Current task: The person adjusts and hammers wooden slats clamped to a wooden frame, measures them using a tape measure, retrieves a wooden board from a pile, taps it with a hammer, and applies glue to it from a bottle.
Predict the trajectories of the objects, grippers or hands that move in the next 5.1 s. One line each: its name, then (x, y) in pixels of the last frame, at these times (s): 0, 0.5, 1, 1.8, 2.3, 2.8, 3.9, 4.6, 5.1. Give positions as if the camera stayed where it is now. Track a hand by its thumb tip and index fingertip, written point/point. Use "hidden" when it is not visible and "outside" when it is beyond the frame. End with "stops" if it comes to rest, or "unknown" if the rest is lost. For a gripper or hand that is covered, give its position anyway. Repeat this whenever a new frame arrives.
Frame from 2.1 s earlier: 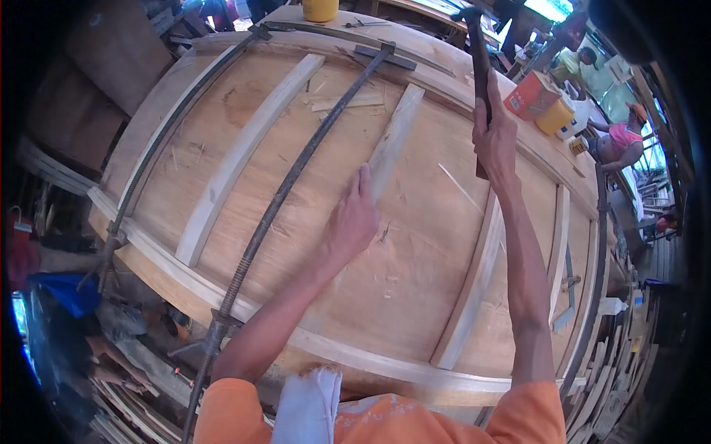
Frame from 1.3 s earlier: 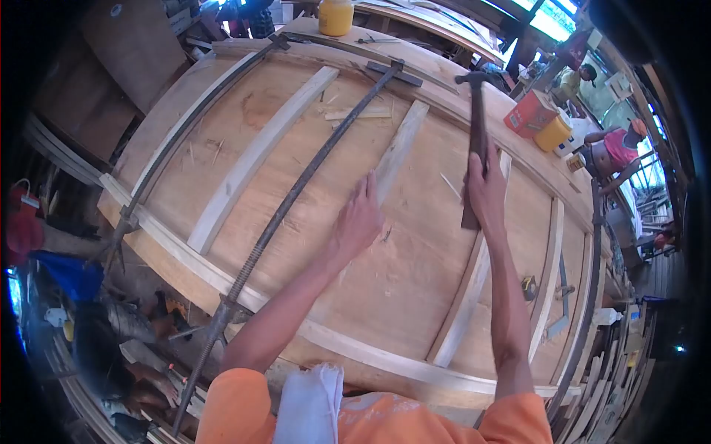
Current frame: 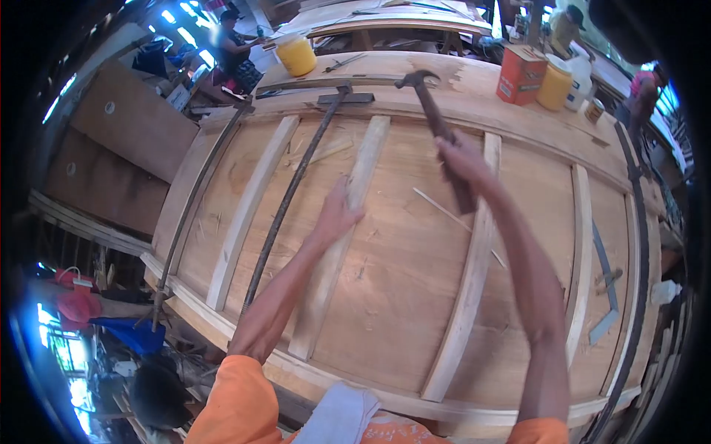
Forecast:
claw hammer with wooden handle: (441, 133) (438, 97) (448, 104) (430, 248) (414, 252) stops
right hand: (436, 136)/(439, 142) (447, 104)/(430, 88) (451, 118)/(445, 96) (413, 254)/(424, 261) (376, 323)/(382, 300) (315, 237)/(342, 216) (310, 241)/(324, 217) (283, 376)/(289, 359) (252, 398)/(258, 385)

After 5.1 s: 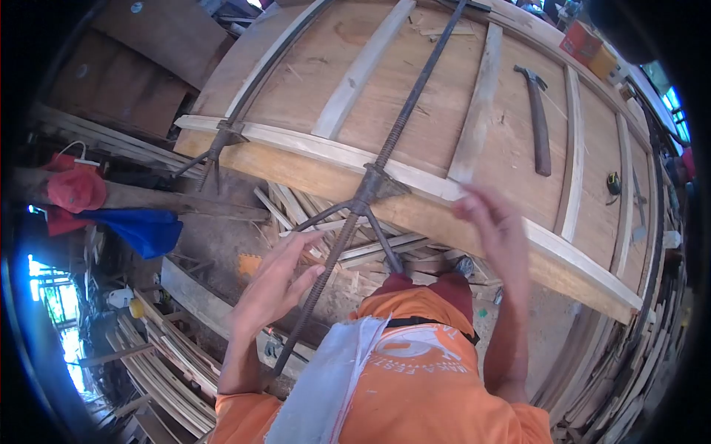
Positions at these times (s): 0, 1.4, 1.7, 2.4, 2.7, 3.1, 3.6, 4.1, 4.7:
yellow and black tape measure: (613, 183) (613, 183) (607, 185) (610, 188) (608, 212) (609, 275) (539, 87) (518, 77) (468, 274)
left hand: (321, 269)/(319, 231) (300, 256)/(300, 252) (343, 279)/(322, 301) (616, 189)/(615, 163) (603, 195)/(595, 189) (529, 97)/(510, 109) (364, 151)/(353, 121) (250, 199)/(250, 178) (292, 189)/(293, 160)
right hand: (468, 201)/(462, 189) (565, 186)/(559, 184) (607, 173)/(619, 166) (615, 203)/(612, 148) (608, 226)/(610, 173) (591, 267)/(580, 267) (538, 67)/(534, 76) (515, 56)/(514, 64) (489, 236)/(472, 247)

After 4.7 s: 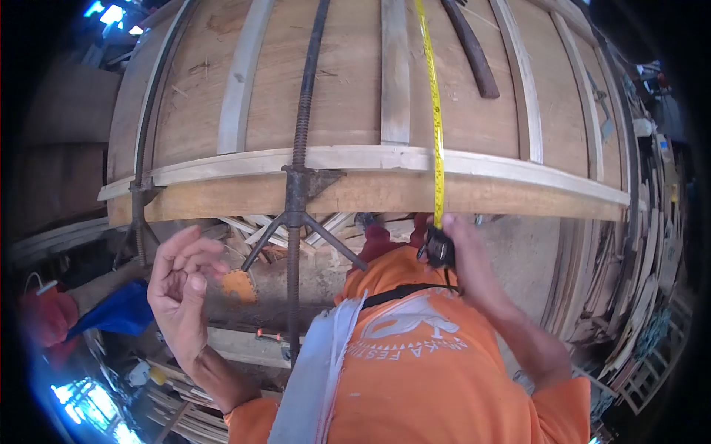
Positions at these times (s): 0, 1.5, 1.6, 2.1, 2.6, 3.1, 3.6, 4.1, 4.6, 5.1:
claw hammer with wooden handle: (467, 42) (467, 42) (467, 42) (467, 42) (467, 42) (467, 42) (506, 20) (521, 168) (466, 239) (445, 277)
yellow and black tape measure: (439, 246) (440, 246) (453, 245) (594, 143) (568, 107) stops
left hand: (201, 273)/(193, 223) (361, 192)/(359, 142) (350, 199)/(347, 149) (320, 273)/(282, 239) (387, 256)/(346, 247) (433, 263)/(384, 255) (391, 262)/(338, 227) (236, 102)/(204, 93) (246, 102)/(221, 89) (247, 105)/(228, 83)
right hand: (449, 198)/(434, 215) (444, 225)/(438, 231) (457, 219)/(450, 225) (614, 129)/(608, 118) (568, 101)/(577, 84) (502, 56)/(507, 32) (504, 24)/(497, 24) (535, 217)/(532, 205) (480, 260)/(487, 234) (454, 288)/(471, 254)

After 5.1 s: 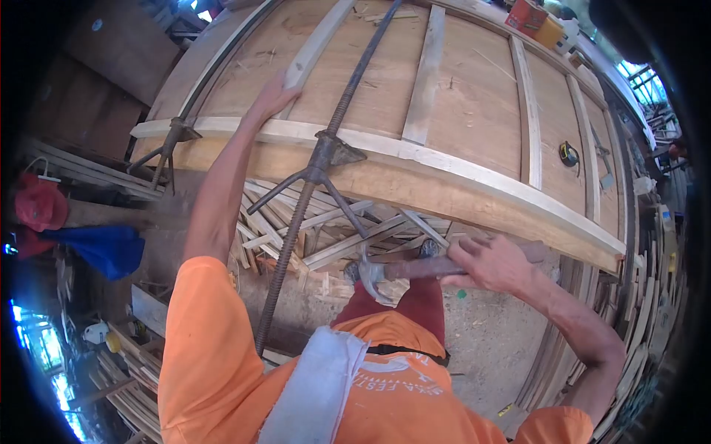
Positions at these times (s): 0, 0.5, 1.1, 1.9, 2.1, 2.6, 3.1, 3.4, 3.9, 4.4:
claw hammer with wooden handle: (442, 266) (478, 210) (477, 113) outside outside outside outside outside (482, 27) (517, 115)
left hand: (301, 87)/(290, 68) (298, 85)/(291, 65) (298, 87)/(289, 63) (321, 52)/(297, 34) (321, 49)/(304, 35) (317, 49)/(304, 34) (317, 49)/(304, 34) (316, 50)/(301, 37) outside (582, 48)/(578, 52)
right hand: (450, 273)/(469, 245) (470, 231)/(494, 213) (492, 132)/(500, 135) outside outside outside outside outside (470, 23)/(473, 24) (502, 109)/(499, 112)

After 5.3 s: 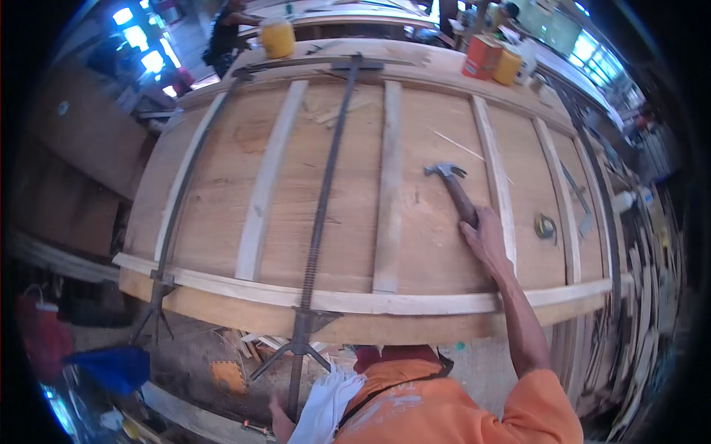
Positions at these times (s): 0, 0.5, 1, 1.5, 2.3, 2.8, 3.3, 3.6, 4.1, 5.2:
long metal bar clamp: (319, 222) (318, 224) (316, 248) (310, 261) (332, 229) (323, 231) (316, 243) (315, 239) (316, 231) (332, 213)
left hand: (295, 402)/(266, 388) (297, 400)/(298, 417) (282, 390)/(266, 382) (267, 383)/(263, 362) (294, 397)/(289, 373) (244, 369)/(248, 354) (303, 396)/(289, 374) (305, 408)/(287, 386) (300, 410)/(286, 393) (302, 413)/(291, 401)
right hand: (464, 223)/(473, 213) (326, 159)/(324, 172) (333, 180)/(333, 189) (322, 373)/(327, 382) (315, 370)/(311, 368) (353, 391)/(341, 387) (326, 372)/(322, 360) (312, 385)/(293, 375) (373, 364)/(356, 362) (409, 84)/(401, 87)

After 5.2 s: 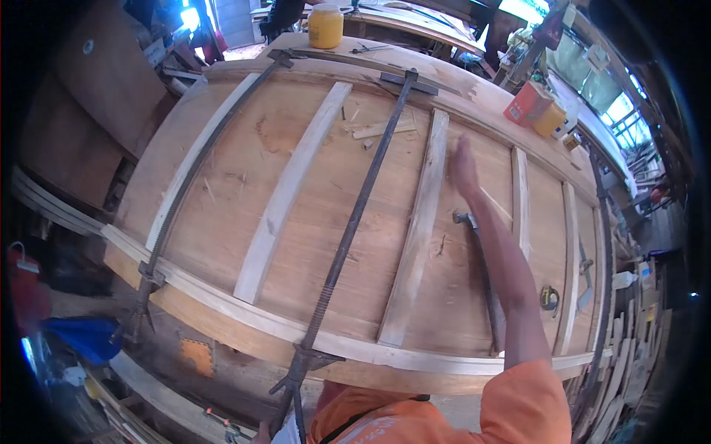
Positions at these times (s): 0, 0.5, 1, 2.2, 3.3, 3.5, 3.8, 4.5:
long metal bar clamp: (347, 239) (329, 234) (328, 232) (340, 242) (335, 266) (331, 279) (334, 271) (273, 265)
left hand: (280, 433)/(269, 419) (282, 430)/(269, 416) (280, 432)/(266, 417) (281, 435)/(272, 428) outside/(264, 431) outside outside outside
right hand: (467, 128)/(454, 124) (453, 126)/(456, 128) (419, 137)/(447, 123) (424, 129)/(442, 116) (371, 130)/(396, 121) (369, 153)/(388, 150) (366, 160)/(361, 170) (313, 145)/(308, 155)

